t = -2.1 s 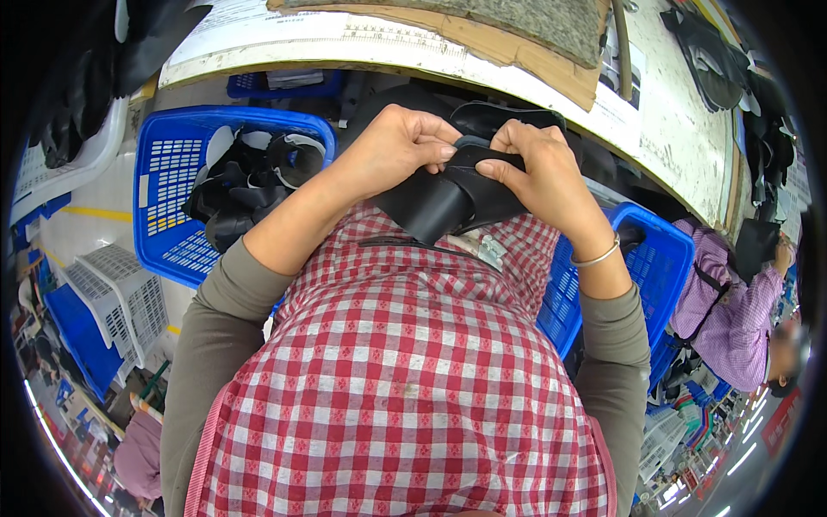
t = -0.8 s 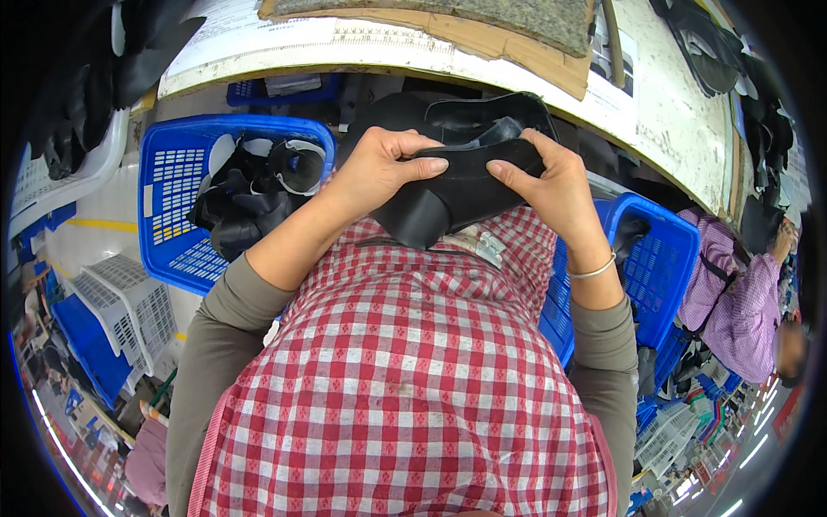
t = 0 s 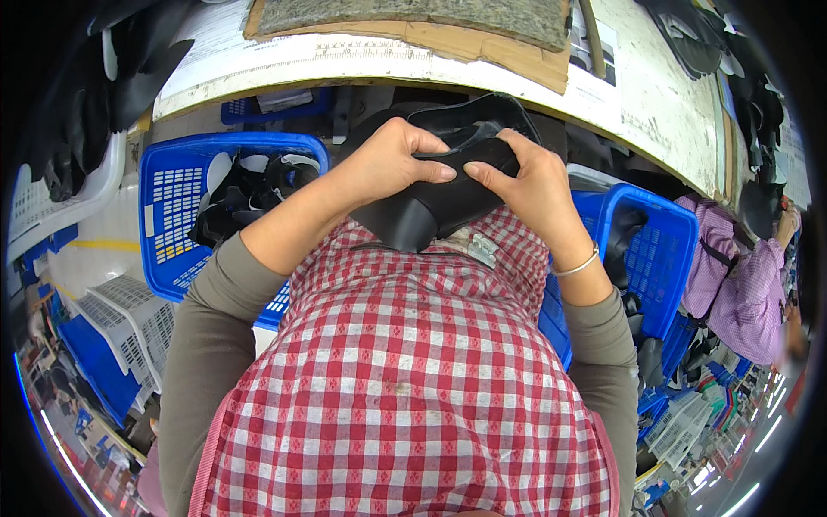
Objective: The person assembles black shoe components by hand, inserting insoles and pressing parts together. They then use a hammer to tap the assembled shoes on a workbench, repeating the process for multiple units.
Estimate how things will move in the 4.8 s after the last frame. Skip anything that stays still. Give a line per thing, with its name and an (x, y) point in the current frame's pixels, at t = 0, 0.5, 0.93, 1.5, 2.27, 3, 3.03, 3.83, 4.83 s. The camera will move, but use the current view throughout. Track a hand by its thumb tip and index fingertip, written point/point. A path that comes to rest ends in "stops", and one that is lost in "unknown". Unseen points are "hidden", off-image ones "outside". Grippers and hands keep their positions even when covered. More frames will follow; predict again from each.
black leather shoe upper: (446, 181) (439, 174) (447, 175) (448, 176) (462, 167) (417, 204) (418, 204) (452, 206) hidden
left hand: (451, 176)/(455, 169) (461, 133)/(466, 132) (457, 138)/(468, 135) (452, 158)/(444, 155) (457, 188)/(453, 172) (456, 141)/(452, 141) (458, 141)/(453, 143) (421, 180)/(447, 153) unknown
right hand: (472, 167)/(498, 137) (488, 159)/(501, 157) (486, 160)/(500, 144) (484, 154)/(496, 159) (487, 206)/(492, 176) (456, 191)/(463, 156) (456, 192)/(463, 157) (507, 203)/(523, 173) (689, 40)/(696, 61)

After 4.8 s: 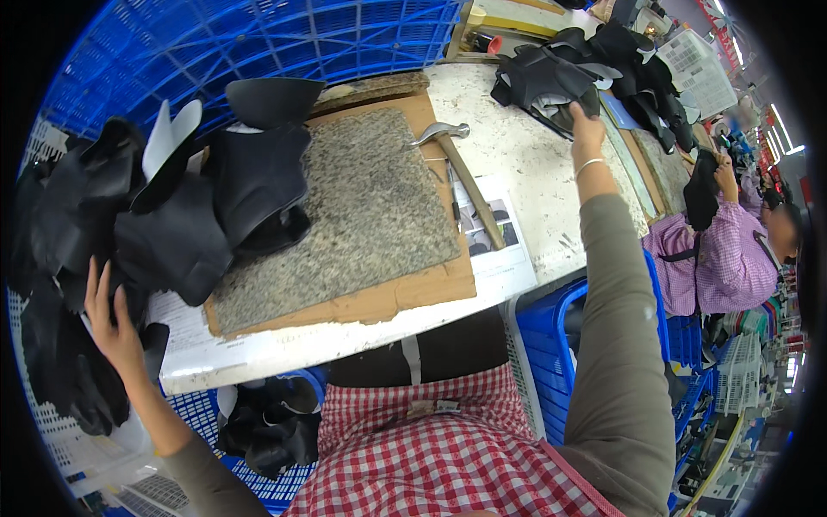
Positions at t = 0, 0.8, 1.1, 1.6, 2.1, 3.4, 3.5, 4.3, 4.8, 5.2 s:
black leather shoe upper: (545, 80) (512, 105) (493, 108) (491, 102) (473, 32) (442, 320) (440, 309) (423, 314) (448, 314) (438, 310)
black leather shoe upper: (558, 114) (502, 161) (502, 161) (502, 161) (496, 117) (545, 166) stops
left hand: (117, 289)/(108, 265) (413, 233)/(429, 215) (503, 191)/(512, 166) (510, 168)/(516, 132) (472, 16)/(457, 6) (390, 379)/(403, 376) (353, 359)/(371, 362) (382, 374)/(388, 364) (392, 383)/(414, 374) (373, 406)/(410, 394)
right hand: (565, 99)/(580, 111) (553, 160)/(544, 153) (530, 164)/(529, 151) (531, 147)/(527, 143) (519, 151)/(524, 143) (520, 355)/(508, 337) (519, 341)/(502, 328) (505, 277)/(511, 280) (489, 393)/(466, 401) (507, 314)/(473, 330)

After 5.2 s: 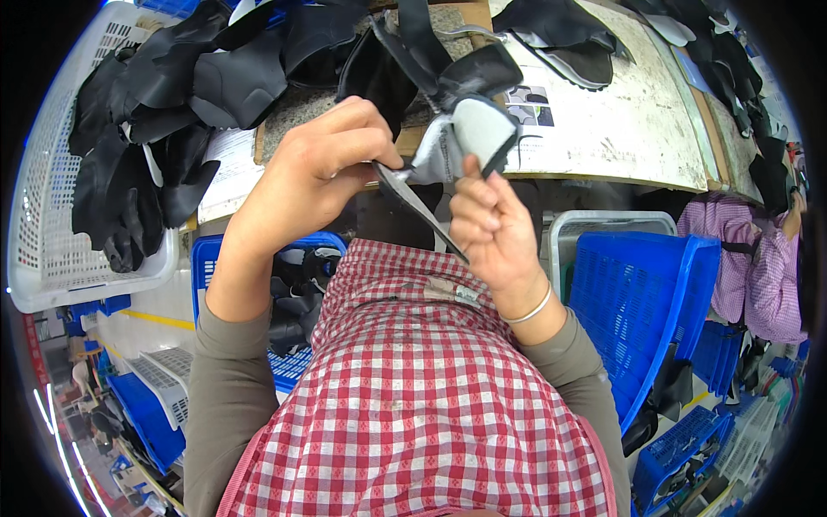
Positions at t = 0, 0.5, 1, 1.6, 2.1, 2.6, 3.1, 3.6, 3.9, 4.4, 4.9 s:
black leather shoe upper: (437, 114) (429, 125) (423, 163) (423, 162) (413, 143) (404, 120) (402, 121) (448, 87) (435, 120) (438, 169) (413, 246)
left hand: (350, 178)/(382, 161) (380, 185)/(392, 178) (389, 224)/(397, 204) (383, 231)/(389, 204) (364, 190)/(387, 178) (433, 253)/(467, 235) (405, 199)/(433, 187) (396, 139)/(423, 109) (407, 143)/(423, 137) (365, 160)/(380, 171) (361, 231)/(390, 269)
right hand: (515, 151)/(471, 145) (463, 159)/(446, 139) (456, 203)/(445, 192) (463, 219)/(447, 201) (451, 201)/(438, 184) (476, 108)/(465, 95) (471, 145)/(454, 152) (482, 97)/(470, 91) (466, 128)/(461, 119) (456, 160)/(457, 160) (445, 293)/(439, 286)

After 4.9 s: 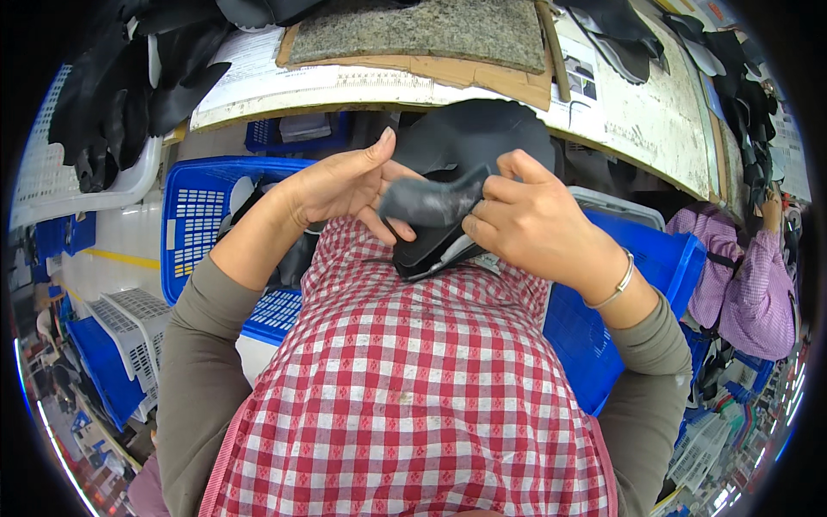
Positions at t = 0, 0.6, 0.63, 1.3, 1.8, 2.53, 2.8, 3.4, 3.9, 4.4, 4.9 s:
black leather shoe upper: (463, 174) (462, 170) (464, 173) (467, 182) (463, 185) (467, 188) (463, 187) (477, 203) (486, 208) (486, 205) (484, 201)
left hand: (405, 147)/(422, 198) (410, 195)/(417, 162) (409, 192)/(415, 162) (457, 204)/(468, 194) (447, 216)/(462, 200) (460, 210)/(462, 206) (459, 206)/(460, 200) (455, 181)/(465, 175) (481, 190)/(487, 193) (482, 183)/(486, 184) (470, 171)/(475, 175)
right hand: (492, 231)/(487, 222) (486, 220)/(481, 216) (487, 219)/(483, 216) (483, 210)/(494, 210) (480, 212)/(490, 221) (504, 194)/(518, 204) (479, 207)/(480, 172) (499, 224)/(515, 226) (494, 222)/(490, 215) (489, 220)/(484, 214) (479, 213)/(474, 210)

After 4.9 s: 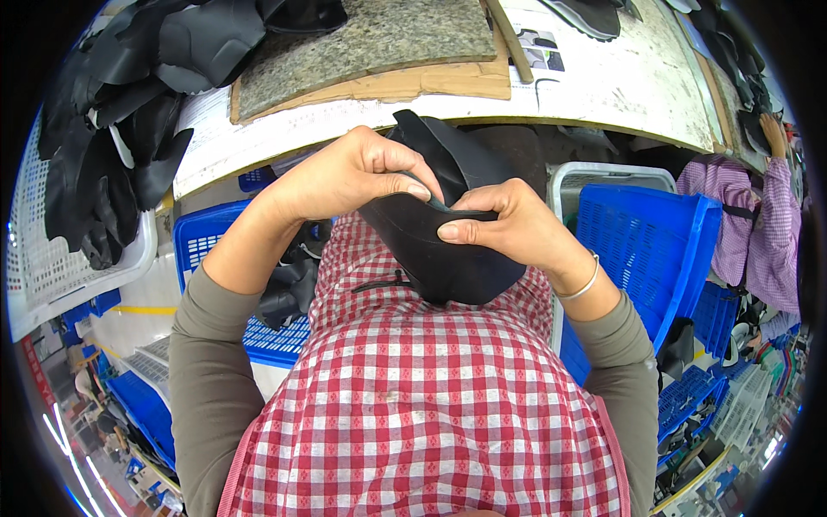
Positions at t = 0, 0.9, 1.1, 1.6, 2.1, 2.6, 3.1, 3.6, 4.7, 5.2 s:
black leather shoe upper: (446, 220) (438, 230) (436, 233) (438, 231) (438, 228) (441, 236) (444, 239) (409, 232) (373, 188) (374, 191)
left hand: (422, 196)/(432, 196) (420, 214)/(413, 189) (420, 213)/(411, 190) (420, 206)/(418, 193) (423, 181)/(422, 181) (428, 190)/(421, 190) (427, 224)/(426, 204) (317, 150)/(335, 154) (358, 166)/(362, 166) (349, 237)/(351, 182)
right hand: (443, 233)/(442, 228) (436, 226)/(464, 209) (439, 227)/(464, 213) (444, 222)/(441, 198) (437, 230)/(460, 218) (416, 230)/(435, 222) (448, 239)/(460, 219) (454, 222)/(459, 191) (466, 222)/(459, 201) (457, 221)/(453, 186)

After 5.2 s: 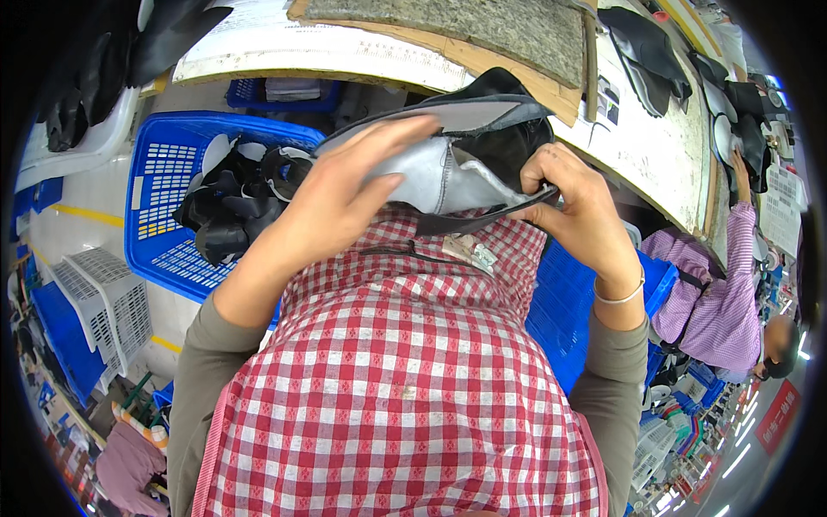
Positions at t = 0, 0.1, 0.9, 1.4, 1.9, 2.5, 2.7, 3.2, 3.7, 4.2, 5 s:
black leather shoe upper: (452, 155) (460, 158) (473, 191) (495, 196) (492, 191) (476, 176) (460, 175) (443, 168) (449, 188) (453, 194) (454, 197)
left hand: (401, 191)/(437, 136) (438, 192)/(485, 152) (440, 231)/(442, 221) (429, 233)/(441, 230) (448, 247)/(463, 235) (496, 160)/(514, 126) (467, 147)/(486, 127) (416, 222)/(445, 213) (467, 174)/(461, 171) (449, 176)/(463, 170) (451, 175)/(466, 172)
right hand: (515, 217)/(533, 185) (512, 221)/(532, 191) (523, 250)/(538, 239) (528, 281)/(542, 263) (522, 242)/(539, 237) (504, 215)/(510, 196) (482, 189)/(484, 186) (473, 184)/(466, 167) (467, 204)/(467, 198) (482, 199)/(493, 176) (480, 190)/(498, 175)

